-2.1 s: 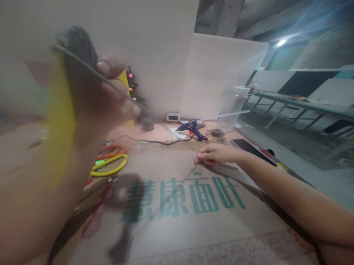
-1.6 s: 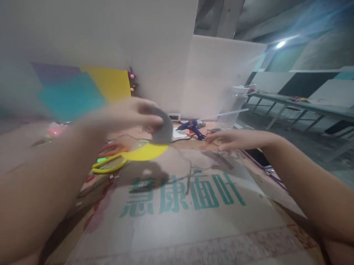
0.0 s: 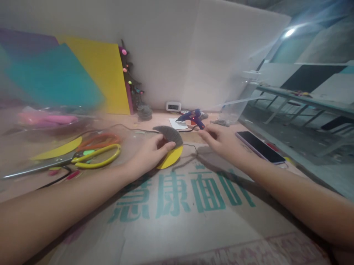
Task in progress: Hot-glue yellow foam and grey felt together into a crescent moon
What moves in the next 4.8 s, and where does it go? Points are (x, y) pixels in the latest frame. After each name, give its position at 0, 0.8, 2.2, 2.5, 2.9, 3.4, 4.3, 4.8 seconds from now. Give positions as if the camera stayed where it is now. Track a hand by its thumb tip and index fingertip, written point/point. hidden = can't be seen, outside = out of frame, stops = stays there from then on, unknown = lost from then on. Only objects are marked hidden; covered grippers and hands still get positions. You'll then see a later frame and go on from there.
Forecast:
yellow crescent wrapped in grey yarn: (175, 143) (173, 140) (172, 138) (175, 140) (171, 136) stops
blue hot glue gun: (192, 117) hidden (210, 142) (208, 137) (207, 144) stops

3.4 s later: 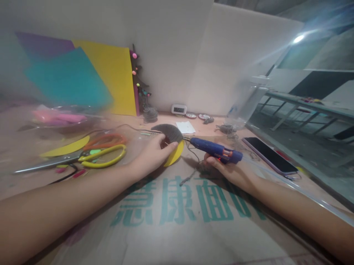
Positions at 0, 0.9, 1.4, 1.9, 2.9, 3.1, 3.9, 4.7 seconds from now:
yellow crescent wrapped in grey yarn: (176, 139) (177, 140) (177, 140) (178, 140) (179, 143) (178, 143) (177, 142) (181, 145)
blue hot glue gun: (215, 149) (215, 149) (215, 149) (215, 149) (232, 126) (227, 118) hidden (201, 122)
left hand: (178, 143)/(171, 146) (180, 143)/(174, 146) (180, 143)/(174, 146) (180, 143)/(174, 146) (179, 146)/(173, 149) (179, 146)/(176, 147) (180, 145)/(175, 148) (182, 148)/(180, 150)
right hand: (206, 156)/(208, 160) (207, 155)/(203, 155) (206, 155)/(204, 155) (206, 155)/(205, 154) (223, 131)/(217, 147) (221, 123)/(215, 133) unknown

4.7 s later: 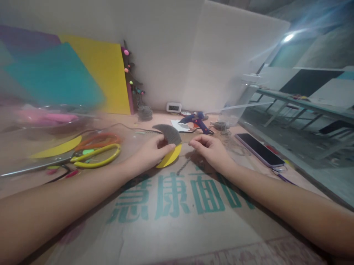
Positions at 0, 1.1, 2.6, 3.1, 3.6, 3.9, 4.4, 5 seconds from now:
left hand: (176, 145)/(174, 147) (179, 150)/(180, 148) (180, 148)/(178, 150) (178, 144)/(171, 150) (178, 145)/(174, 149) (179, 147)/(177, 148) (179, 149)/(174, 153) (171, 136)/(168, 148)
right hand: (190, 142)/(191, 147) (189, 147)/(185, 145) (197, 139)/(190, 138) (198, 140)/(197, 138) (195, 144)/(194, 140) (192, 143)/(188, 138) (183, 158)/(186, 163) (189, 156)/(190, 158)

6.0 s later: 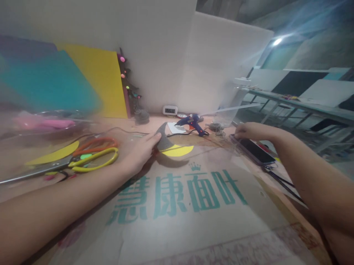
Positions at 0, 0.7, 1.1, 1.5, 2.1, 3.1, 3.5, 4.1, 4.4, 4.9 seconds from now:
yellow crescent wrapped in grey yarn: (167, 147) (171, 150) (172, 150) (169, 145) (171, 142) (173, 143) (173, 144) (175, 146) (173, 145) (169, 141)
blue hot glue gun: (190, 121) (190, 121) (190, 121) (190, 121) (190, 121) (190, 121) (190, 121) (191, 118) (203, 115) (201, 140)
left hand: (163, 135)/(165, 139) (167, 137)/(164, 147) (169, 139)/(165, 148) (166, 134)/(163, 142) (167, 139)/(162, 146) (169, 141)/(167, 144) (171, 144)/(168, 146) (171, 145)/(169, 146) (171, 143)/(167, 146) (166, 140)/(162, 146)
right hand: (234, 136)/(237, 139) (238, 133)/(234, 130) (196, 163)/(184, 144) (218, 145)/(226, 148) (223, 145)/(217, 139) (212, 135)/(213, 137) unknown

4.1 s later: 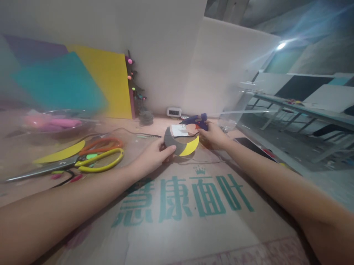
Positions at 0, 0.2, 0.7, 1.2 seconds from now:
yellow crescent wrapped in grey yarn: (180, 149) (178, 148) (174, 144) (174, 143)
blue hot glue gun: (196, 121) (209, 119) (207, 146) (203, 154)
left hand: (176, 148)/(174, 148) (176, 146)/(172, 149) (171, 143)/(167, 149) (170, 143)/(166, 148)
right hand: (197, 129)/(199, 126) (203, 126)/(204, 132) (205, 148)/(204, 151) (200, 155)/(201, 156)

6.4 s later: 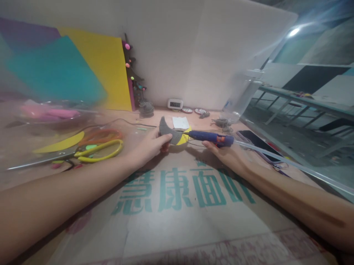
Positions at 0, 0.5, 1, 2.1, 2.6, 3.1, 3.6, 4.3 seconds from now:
blue hot glue gun: hidden hidden (220, 125) (195, 115) stops
left hand: (174, 137)/(168, 139) (173, 137)/(169, 139) (172, 136)/(168, 139) (177, 138)/(172, 142) (177, 137)/(172, 142) (173, 134)/(169, 138) (175, 135)/(172, 140) (177, 139)/(173, 146)

